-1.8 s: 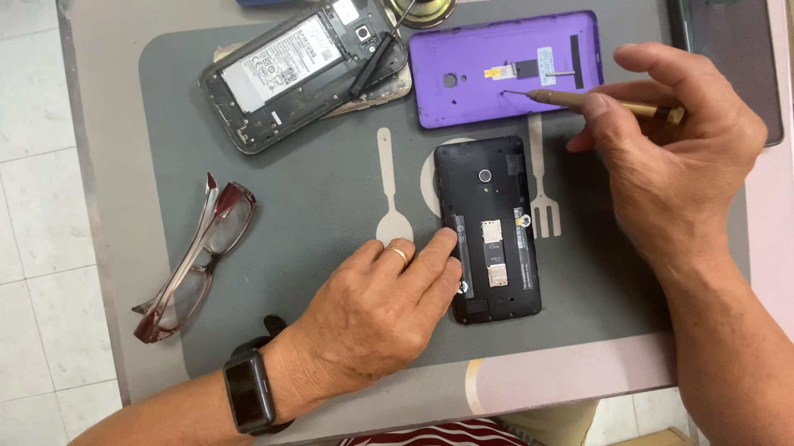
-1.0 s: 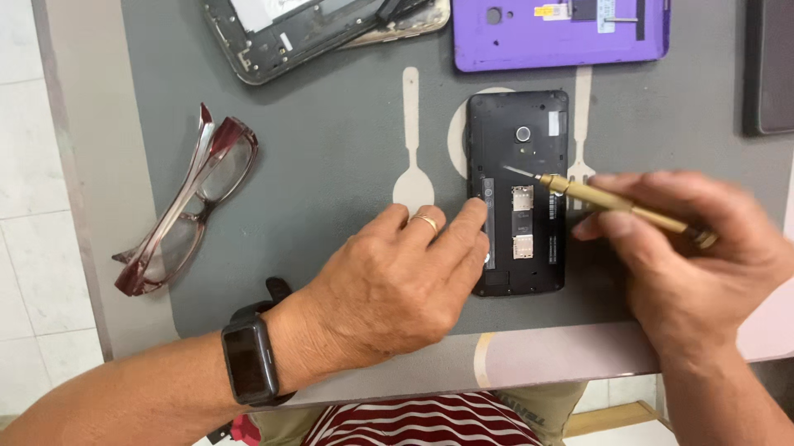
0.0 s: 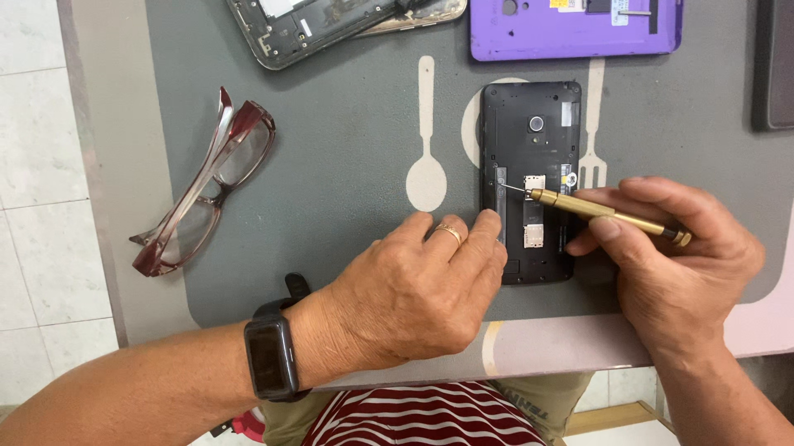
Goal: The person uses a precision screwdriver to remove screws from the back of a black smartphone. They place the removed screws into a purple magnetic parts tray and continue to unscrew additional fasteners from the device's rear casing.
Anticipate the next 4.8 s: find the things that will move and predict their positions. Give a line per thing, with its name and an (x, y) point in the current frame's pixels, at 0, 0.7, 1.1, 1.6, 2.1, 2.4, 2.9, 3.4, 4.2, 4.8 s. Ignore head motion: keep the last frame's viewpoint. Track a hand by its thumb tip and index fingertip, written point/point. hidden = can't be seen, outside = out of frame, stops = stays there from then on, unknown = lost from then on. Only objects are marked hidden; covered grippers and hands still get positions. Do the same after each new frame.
gold precision screwdriver: (598, 212) (590, 213) (591, 215) (623, 197) (597, 214) (590, 212) (580, 205) (549, 189) (537, 192) (541, 193)
left hand: (488, 261)/(482, 251) (479, 222)/(460, 236) (474, 225)/(451, 247) (466, 224)/(424, 245) (462, 225)/(425, 244) (462, 221)/(425, 244) (464, 224)/(428, 243) (460, 223)/(419, 246) (461, 223)/(419, 243) (471, 282)/(457, 304)
right hand: (599, 218)/(630, 191) (586, 219)/(612, 192) (585, 216)/(608, 194) (619, 172)/(661, 125) (584, 174)/(598, 149) (582, 176)/(587, 144) (566, 181)/(556, 129) (537, 175)/(507, 135) (515, 165)/(490, 161) (526, 173)/(492, 140)

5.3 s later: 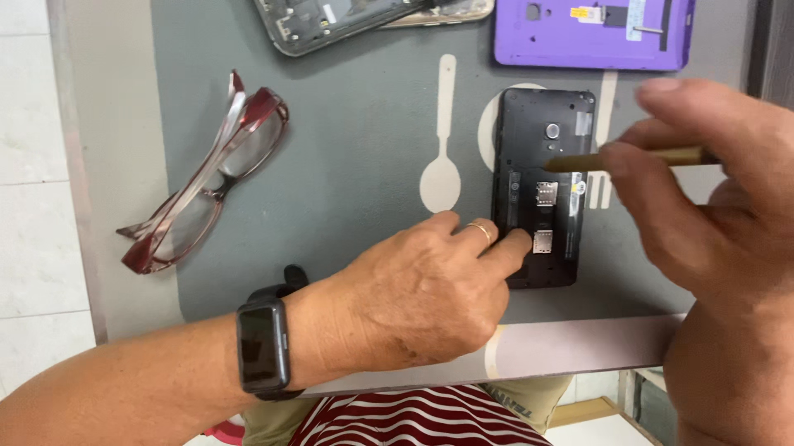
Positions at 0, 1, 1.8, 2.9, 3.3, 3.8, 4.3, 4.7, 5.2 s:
gold precision screwdriver: (627, 160) (609, 169) (610, 161) (622, 138) (623, 80) (609, 81) (606, 61) (590, 59) (593, 52)
right hand: (617, 143)/(661, 90) (591, 144)/(600, 113) (563, 136)/(587, 108) (623, 116)/(653, 78) (629, 54)/outside (614, 57)/outside (612, 48)/outside (605, 51)/outside (575, 33)/outside

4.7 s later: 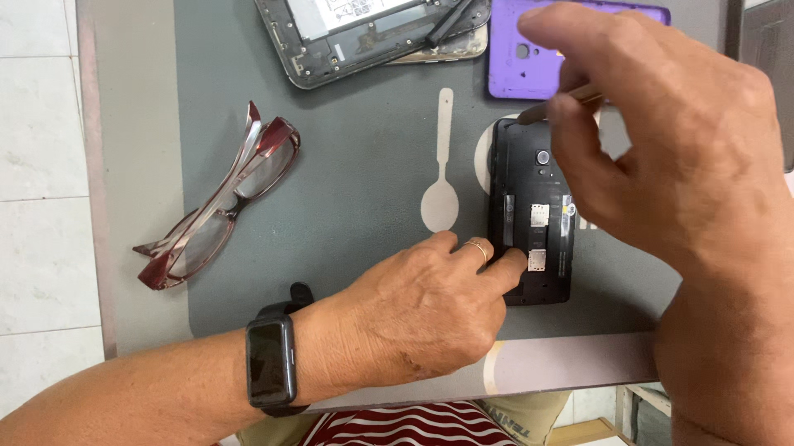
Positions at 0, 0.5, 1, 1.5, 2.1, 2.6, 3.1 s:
gold precision screwdriver: (573, 99) (576, 92) (584, 90) (729, 137) (685, 121) (683, 115) (672, 109)
left hand: (480, 299)/(469, 314) (486, 304)/(470, 318) (486, 295)/(466, 318) (483, 238)/(511, 178) (479, 229)/(501, 181) stops
right hand: (586, 92)/(533, 30) (560, 75)/(563, 25) (577, 71)/(562, 36) (756, 120)/(788, 96) (708, 109)/(731, 60) (700, 103)/(703, 57) (660, 103)/(665, 59)

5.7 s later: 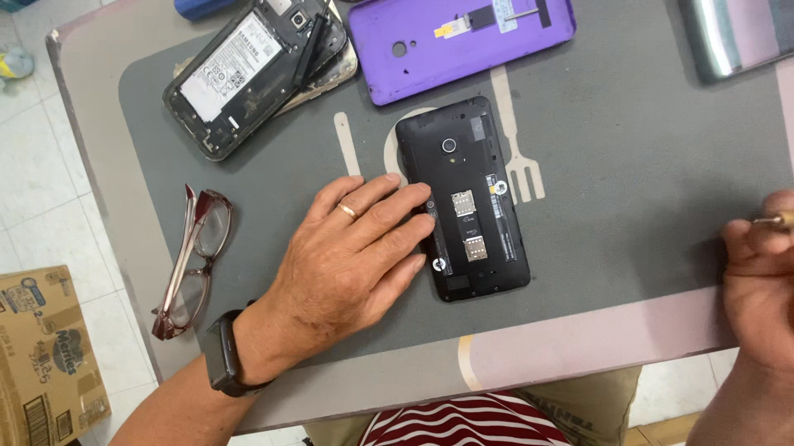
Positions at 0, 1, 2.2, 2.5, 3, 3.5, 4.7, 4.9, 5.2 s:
gold precision screwdriver: (784, 219) (463, 50) (554, 44) (599, 101) (569, 121) (570, 120) (586, 105) (579, 106) (574, 107)
right hand: outside (454, 43)/outside (536, 38)/outside (587, 108)/(653, 58) (558, 122)/(599, 94) (558, 121)/(594, 94) (576, 106)/(620, 64) (566, 106)/(613, 70) (560, 111)/(602, 75)

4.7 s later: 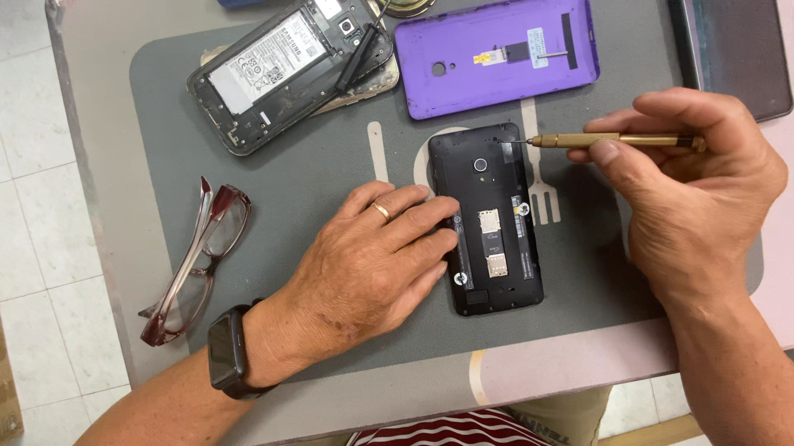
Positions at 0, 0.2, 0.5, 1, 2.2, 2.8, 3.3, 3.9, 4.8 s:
gold precision screwdriver: (608, 140) (602, 140) (597, 141) (597, 142) (541, 88) hidden hidden hidden (625, 20)
left hand: (442, 253)/(446, 241) (442, 251)/(447, 240) (441, 253)/(446, 241) (441, 255)/(448, 241) (437, 232)/(447, 222) (450, 198)/(459, 159) (462, 176)/(458, 154) (461, 182)/(460, 166) (459, 184)/(464, 158)
right hand: (598, 140)/(643, 109) (590, 139)/(636, 113) (584, 143)/(627, 116) (582, 143)/(622, 116) (503, 90)/(500, 32) (516, 45)/outside (519, 82)/(489, 29) (505, 95)/(471, 26) (596, 18)/outside

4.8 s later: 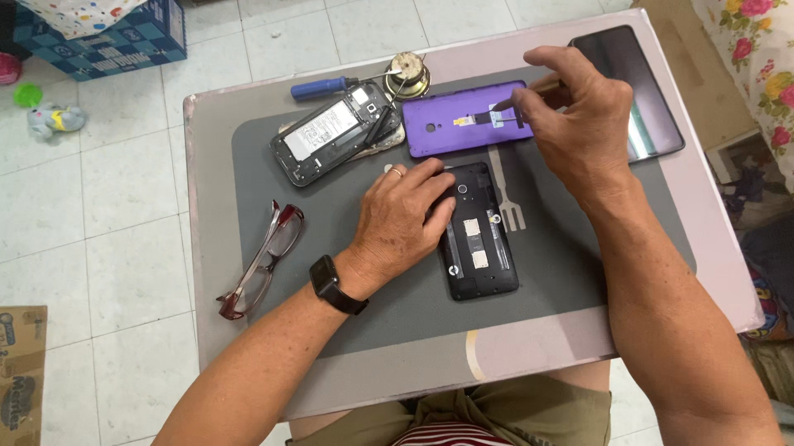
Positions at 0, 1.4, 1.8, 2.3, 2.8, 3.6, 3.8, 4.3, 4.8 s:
gold precision screwdriver: (536, 90) (594, 224) (586, 289) (569, 286) (565, 286) (567, 289) (567, 292) (576, 305) (564, 308)
left hand: (449, 198)/(451, 180) (440, 197)/(446, 186) (439, 202)/(446, 190) (458, 223)/(460, 206) (460, 228)/(463, 213) (465, 235)/(469, 222) (468, 237)/(472, 226) stops
right hand: (520, 91)/(525, 62) (602, 213)/(624, 192) (584, 275)/(607, 256) (569, 273)/(593, 255) (564, 273)/(586, 257) (561, 276)/(589, 261) (562, 280)/(591, 267) (573, 287)/(610, 275) (558, 293)/(577, 281)

